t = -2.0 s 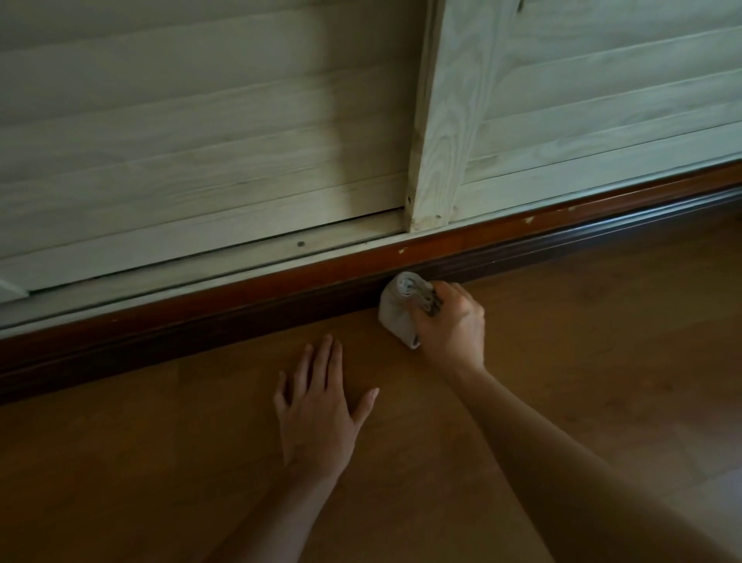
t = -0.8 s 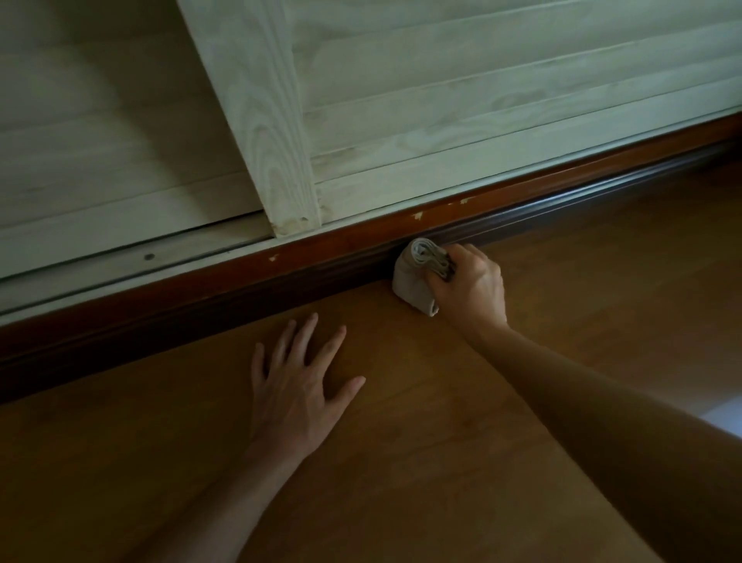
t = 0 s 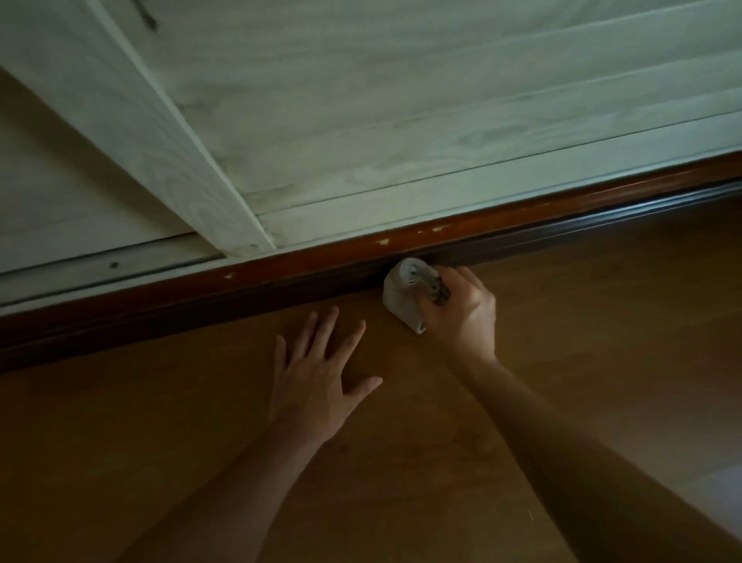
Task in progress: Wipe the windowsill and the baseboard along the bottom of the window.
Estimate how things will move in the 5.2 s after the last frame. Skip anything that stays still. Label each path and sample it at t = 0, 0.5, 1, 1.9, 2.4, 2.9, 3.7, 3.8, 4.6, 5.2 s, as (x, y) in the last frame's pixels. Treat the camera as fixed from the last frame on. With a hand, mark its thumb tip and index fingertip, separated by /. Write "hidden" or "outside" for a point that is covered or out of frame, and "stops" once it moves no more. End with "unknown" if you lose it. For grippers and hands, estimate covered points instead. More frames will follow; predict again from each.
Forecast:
folded grey cleaning cloth: (409, 293) (410, 292) (492, 273) (457, 282) (382, 299) (417, 290) (486, 276) (482, 276) (501, 271) (533, 264)
left hand: (382, 376)/(361, 316) (390, 374)/(365, 315) (389, 371)/(364, 320) (384, 370)/(364, 324) (376, 373)/(361, 335) (374, 367)/(360, 330) (371, 364)/(359, 327) (369, 363)/(358, 325) (514, 351)/(463, 300) (526, 359)/(467, 299)
right hand: (422, 290)/(431, 285) (419, 288)/(430, 276) (510, 268)/(518, 276) (473, 278)/(481, 286) (388, 294)/(398, 289) (431, 290)/(440, 297) (502, 272)/(511, 273) (497, 274)/(506, 272) (510, 267)/(520, 265) (543, 261)/(553, 261)

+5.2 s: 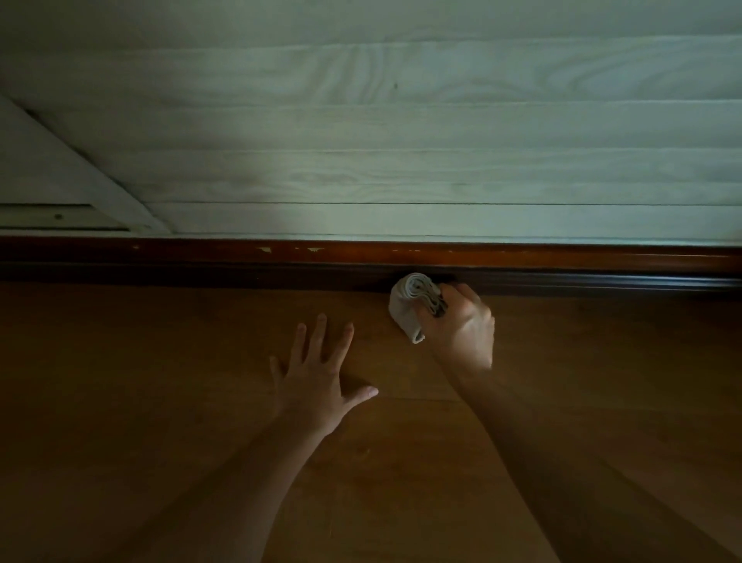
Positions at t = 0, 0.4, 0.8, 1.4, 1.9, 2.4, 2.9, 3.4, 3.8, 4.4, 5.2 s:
folded grey cleaning cloth: (413, 304) (418, 304) (491, 307) (493, 306) (427, 304) (363, 302) (467, 306) (504, 306) (515, 307) (522, 305) (549, 307)
left hand: (379, 389)/(348, 320) (380, 389)/(350, 320) (380, 390)/(351, 319) (380, 390)/(350, 320) (380, 388)/(351, 318) (378, 385)/(350, 322) (377, 389)/(349, 319) (407, 365)/(399, 317) (438, 359)/(426, 322) stops
right hand: (422, 304)/(433, 306) (427, 304)/(440, 309) (507, 307)/(515, 316) (507, 309)/(515, 318) (438, 305)/(448, 311) (368, 298)/(380, 297) (480, 306)/(489, 311) (519, 303)/(526, 306) (531, 307)/(536, 311) (535, 305)/(545, 299) (564, 310)/(570, 308)

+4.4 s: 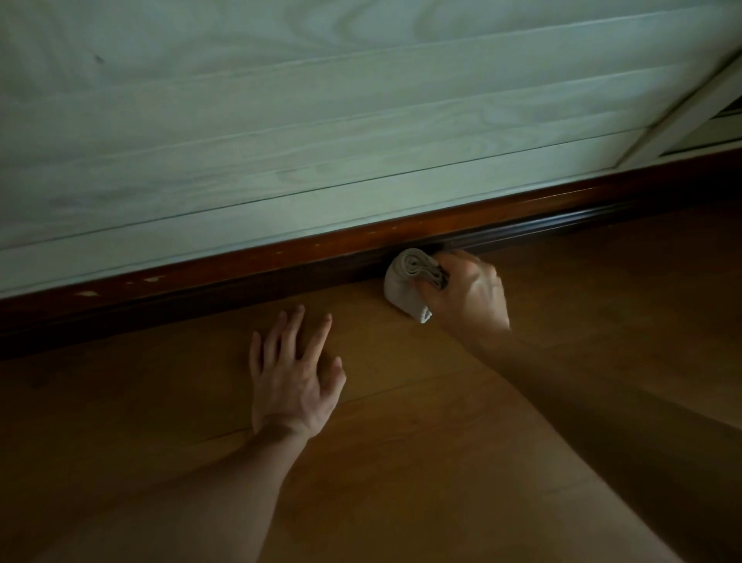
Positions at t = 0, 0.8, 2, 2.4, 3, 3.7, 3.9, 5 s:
folded grey cleaning cloth: (410, 281) (437, 275) (538, 252) (478, 266) (401, 280) (477, 264) (526, 253) (556, 248)
left hand: (337, 360)/(323, 321) (339, 363)/(329, 323) (385, 341)/(367, 303) (383, 341)/(365, 306) (378, 344)/(362, 316) (434, 331)/(423, 301) (462, 324)/(448, 290) (459, 327)/(448, 289)
right hand: (421, 278)/(431, 269) (450, 275)/(456, 272) (554, 249)/(557, 248) (490, 263)/(496, 260) (410, 274)/(411, 271) (491, 261)/(492, 256) (545, 248)/(547, 250) (556, 241)/(572, 243)

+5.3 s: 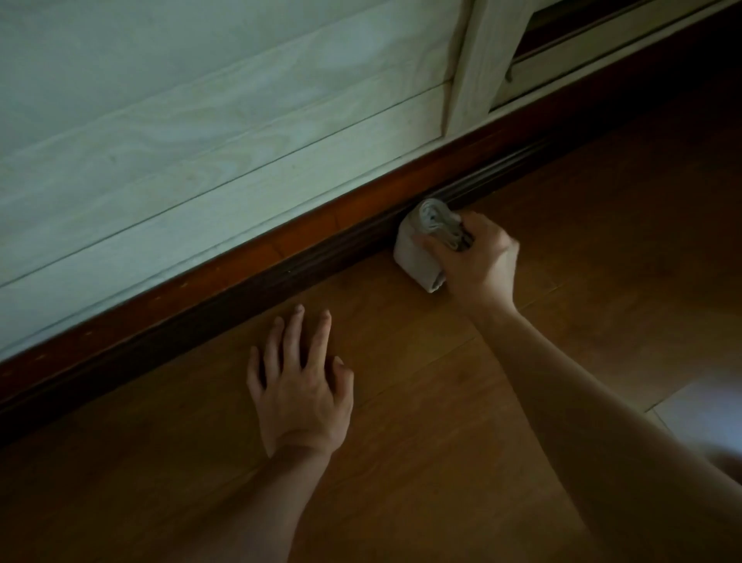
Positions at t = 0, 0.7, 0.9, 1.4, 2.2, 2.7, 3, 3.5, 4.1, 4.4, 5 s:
folded grey cleaning cloth: (424, 243) (434, 237) (413, 243) (451, 226) (430, 240) (499, 204) (501, 203) (453, 228) (412, 246) (489, 206) (535, 183)
left hand: (336, 361)/(321, 317) (388, 333)/(367, 295) (389, 335)/(365, 295) (390, 334)/(364, 297) (388, 333)/(365, 296) (388, 332)/(364, 296) (390, 333)/(364, 297) (387, 334)/(364, 298) (387, 336)/(363, 305) (471, 313)/(443, 276) (543, 283)/(499, 226)
right hand: (423, 236)/(443, 222) (447, 230)/(454, 215) (424, 238)/(430, 223) (459, 213)/(458, 213) (434, 233)/(443, 222) (508, 192)/(514, 187) (512, 192)/(517, 189) (460, 220)/(467, 211) (417, 239)/(424, 219) (498, 197)/(502, 191) (542, 179)/(546, 171)

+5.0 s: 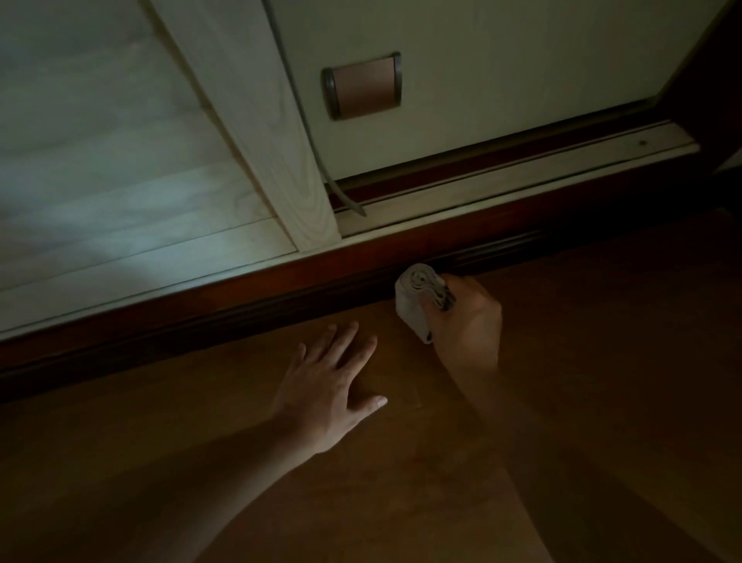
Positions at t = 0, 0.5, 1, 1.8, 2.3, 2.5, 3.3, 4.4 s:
folded grey cleaning cloth: (420, 298) (421, 299) (433, 294) (450, 290) (512, 273) (525, 272) (479, 285) (523, 271)
left hand: (386, 400)/(374, 332) (388, 397)/(373, 331) (407, 378)/(383, 327) (432, 371)/(388, 322) (432, 371)/(389, 323) (432, 372)/(393, 324) (406, 382)/(381, 332) (443, 366)/(410, 327)
right hand: (425, 296)/(434, 289) (428, 295)/(437, 294) (444, 288)/(453, 293) (457, 283)/(469, 290) (521, 266)/(533, 276) (533, 266)/(544, 275) (486, 279)/(495, 289) (528, 266)/(543, 277)

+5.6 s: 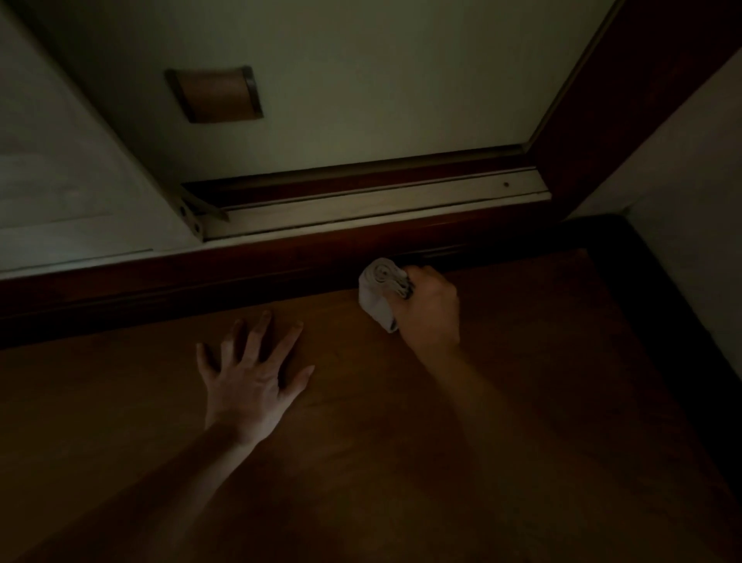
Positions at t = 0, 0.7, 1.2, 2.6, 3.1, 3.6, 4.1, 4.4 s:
folded grey cleaning cloth: (383, 291) (470, 277) (480, 275) (450, 280) (504, 272) (485, 275) (485, 273) (548, 261)
left hand: (312, 367)/(297, 328) (314, 363)/(299, 325) (312, 362)/(298, 327) (385, 353)/(376, 318) (406, 346)/(394, 314) stops
right hand: (390, 288)/(399, 292) (478, 273)/(486, 282) (488, 270)/(495, 281) (457, 279)/(465, 284) (516, 270)/(520, 280) (498, 271)/(502, 273) (496, 273)/(498, 271) (563, 259)/(563, 265)

